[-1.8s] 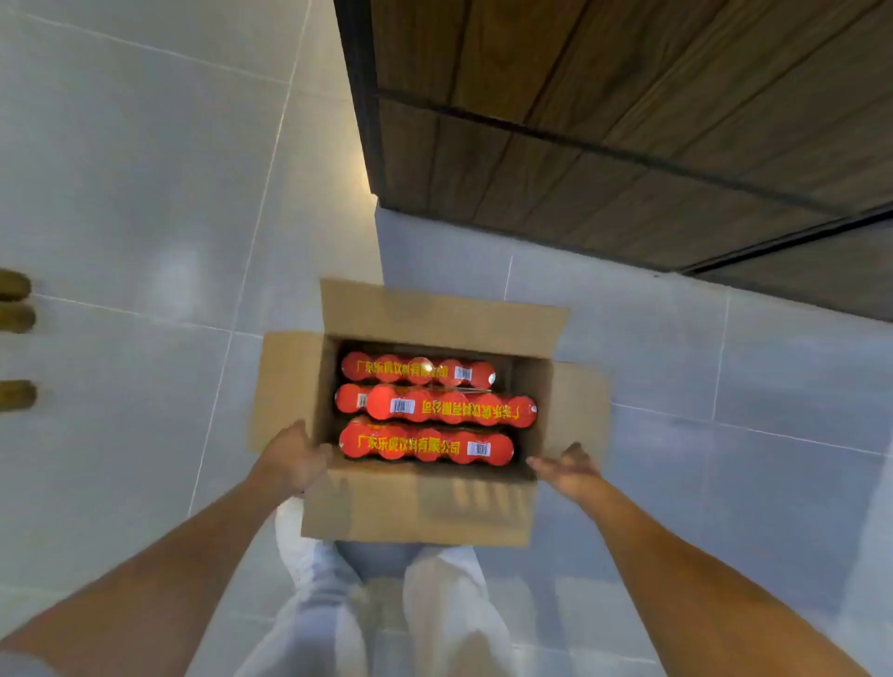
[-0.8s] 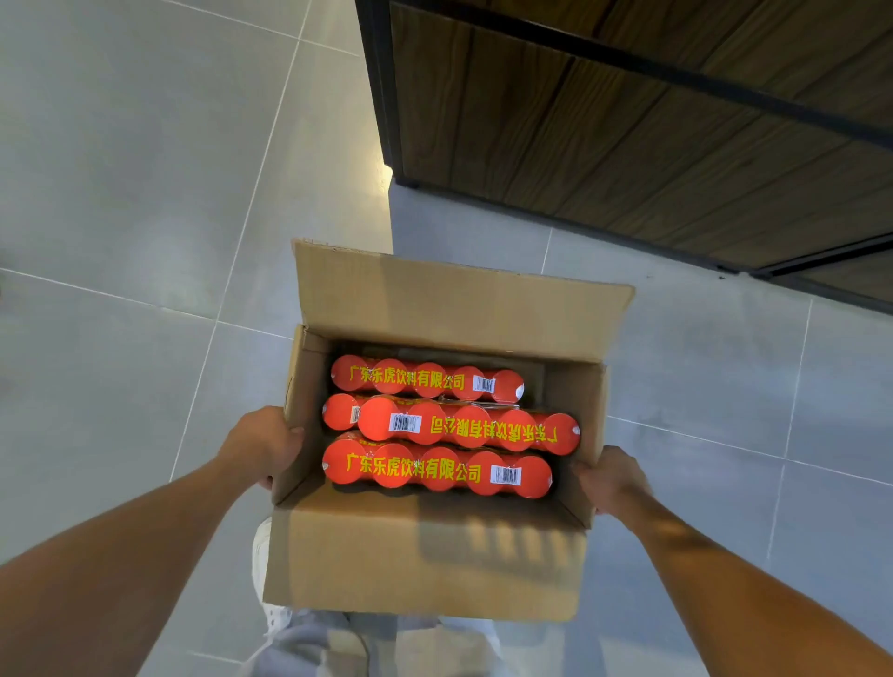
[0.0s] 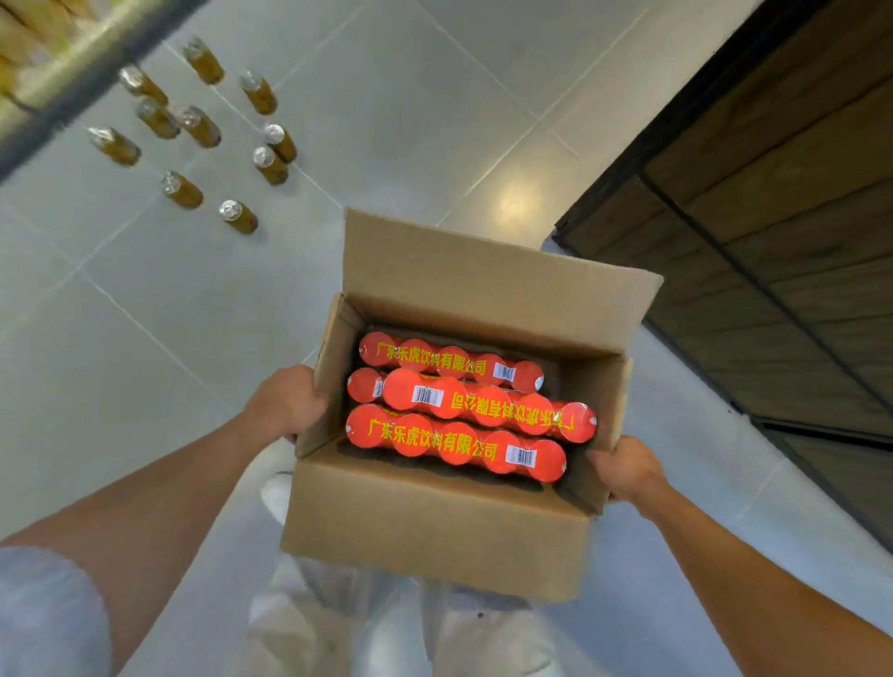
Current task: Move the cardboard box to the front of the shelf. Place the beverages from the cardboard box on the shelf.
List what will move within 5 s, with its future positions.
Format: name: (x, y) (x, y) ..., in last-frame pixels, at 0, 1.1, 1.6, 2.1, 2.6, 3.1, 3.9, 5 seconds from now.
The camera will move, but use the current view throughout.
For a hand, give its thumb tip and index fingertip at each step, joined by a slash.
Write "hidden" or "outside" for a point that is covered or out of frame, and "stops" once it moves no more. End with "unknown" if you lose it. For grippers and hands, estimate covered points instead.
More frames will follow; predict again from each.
open cardboard box: (463, 406) outside outside outside outside outside outside outside
red shrink-wrapped beverage pack: (488, 406) outside outside outside outside outside outside outside
red shrink-wrapped beverage pack: (455, 444) outside outside outside outside outside outside outside
left hand: (315, 398)/(312, 410) outside unknown
right hand: (587, 453)/(596, 466) outside unknown

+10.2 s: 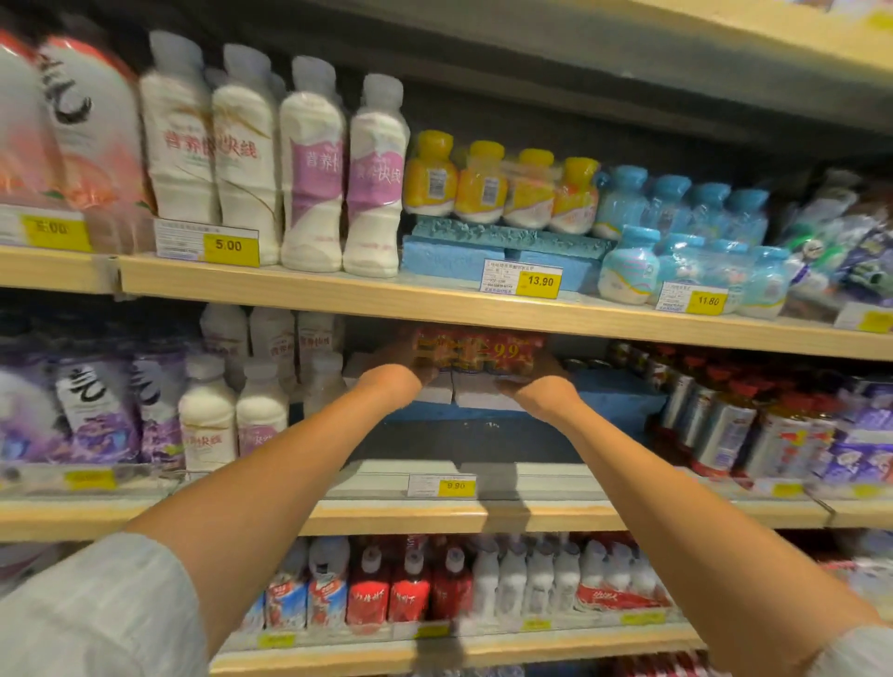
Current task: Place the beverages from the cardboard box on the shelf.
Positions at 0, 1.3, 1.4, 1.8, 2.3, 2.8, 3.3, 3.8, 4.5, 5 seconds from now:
red shrink-wrapped beverage pack: (474, 352) (471, 334) stops
left hand: (432, 369)/(418, 360) outside outside outside outside outside outside outside outside outside
right hand: (494, 382)/(516, 379) outside outside outside outside outside outside outside outside outside/(264, 636)

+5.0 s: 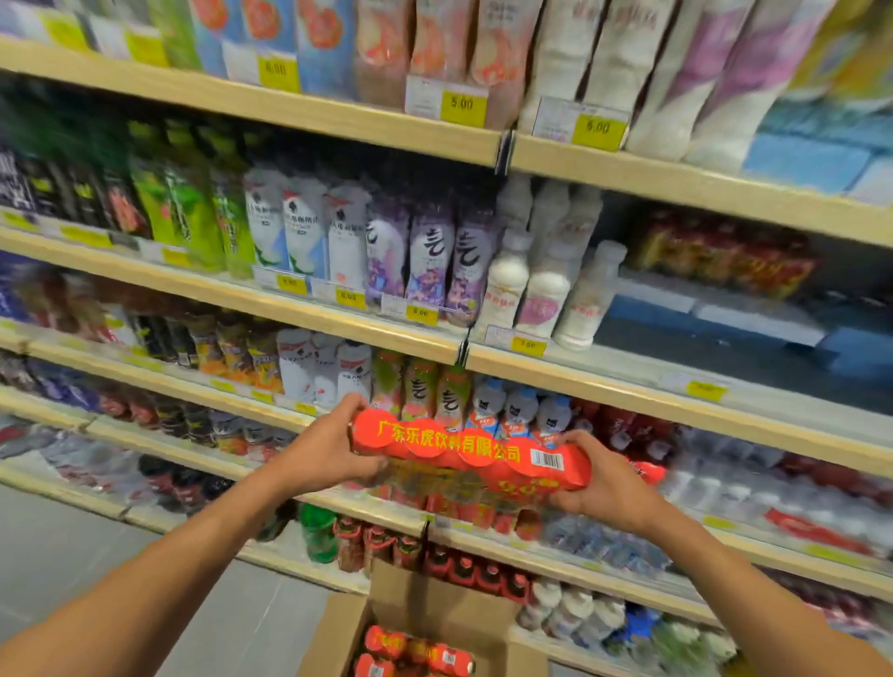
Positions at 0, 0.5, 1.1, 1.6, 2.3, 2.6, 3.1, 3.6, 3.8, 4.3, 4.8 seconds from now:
red shrink-wrapped beverage pack: (469, 456) (492, 360) (695, 348) (777, 314) (737, 271) (735, 271) (742, 271) (756, 272) (756, 274) (746, 270) (746, 270)
left hand: (387, 466)/(375, 421) (399, 357)/(383, 312) (612, 344)/(607, 288) (696, 306)/(659, 296) (688, 263)/(668, 245) (682, 267)/(665, 247) (692, 271)/(671, 241) (714, 277)/(688, 237) (711, 288)/(684, 249) (745, 341)/(712, 265) (615, 440)/(605, 356)
right hand: (551, 503)/(556, 449) (599, 393)/(630, 355) (807, 373)/(816, 350) (867, 354)/(883, 333) (798, 306)/(823, 286) (793, 312)/(814, 290) (800, 304)/(824, 287) (804, 304)/(849, 266) (792, 310)/(851, 259) (753, 355)/(814, 307) (629, 446)/(674, 378)

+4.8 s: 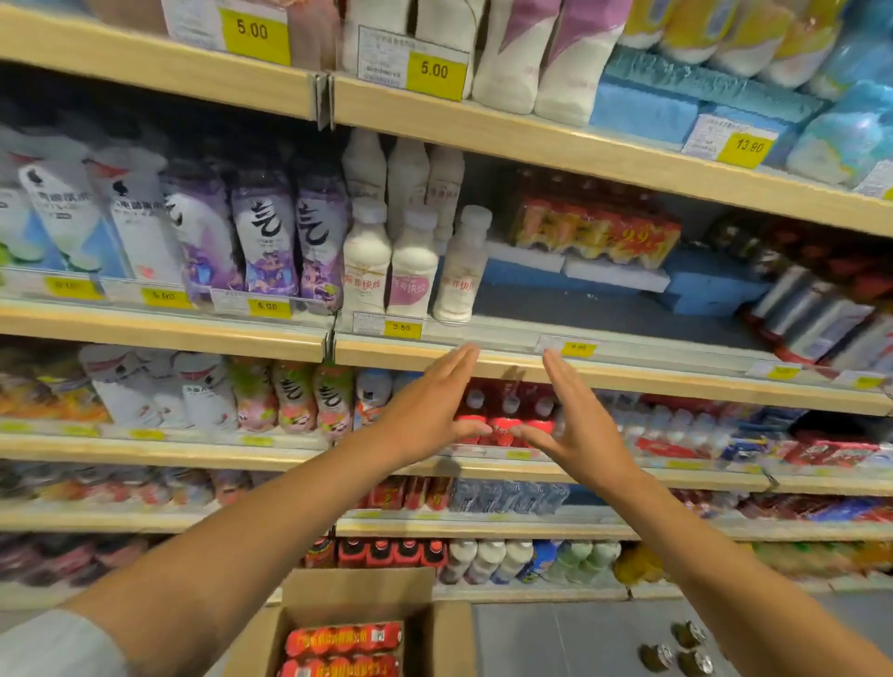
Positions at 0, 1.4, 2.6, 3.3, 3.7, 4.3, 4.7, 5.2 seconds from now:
red shrink-wrapped beverage pack: hidden outside outside (350, 673) (353, 626) (341, 550) (387, 459) (557, 356)
left hand: (495, 425)/(477, 338) outside/(309, 676) outside outside (298, 647)/(284, 635) (258, 568)/(245, 532) (272, 461)/(250, 420) (463, 357)/(437, 318)
right hand: (509, 429)/(544, 350) outside/(394, 655) outside outside/(403, 663) (402, 643)/(413, 627) (430, 592)/(453, 585) (499, 484)/(534, 450) (658, 392)/(684, 357)

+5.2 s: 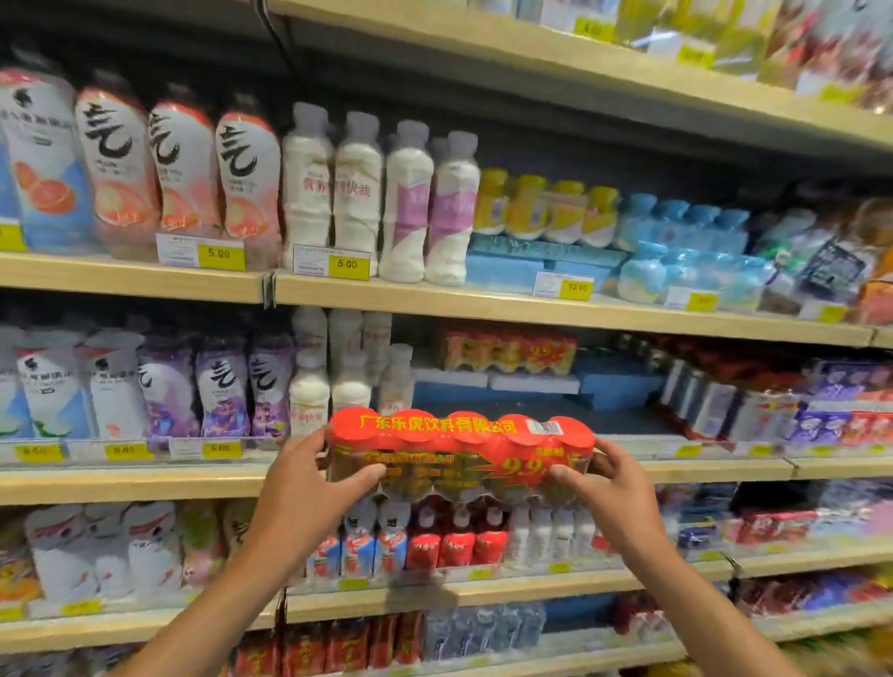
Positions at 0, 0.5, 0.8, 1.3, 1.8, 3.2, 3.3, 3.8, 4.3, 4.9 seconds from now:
red shrink-wrapped beverage pack: (460, 452) (534, 399) (532, 399) (520, 413) (507, 398) (516, 390) (519, 389) (506, 392) (506, 392) hidden
left hand: (382, 461)/(361, 433) (479, 400)/(446, 374) (482, 400)/(454, 397) (470, 414)/(451, 415) (450, 407)/(422, 405) (490, 400)/(468, 403) (499, 403)/(473, 394) (450, 451)/(411, 390) (334, 618)/(305, 534) outside
right hand: (548, 473)/(570, 441) (603, 408)/(622, 392) (593, 405)/(606, 396) (575, 420)/(598, 419) (563, 405)/(582, 397) (550, 403)/(579, 418) (549, 404)/(573, 403) (487, 445)/(528, 395) (355, 609)/(378, 521) outside

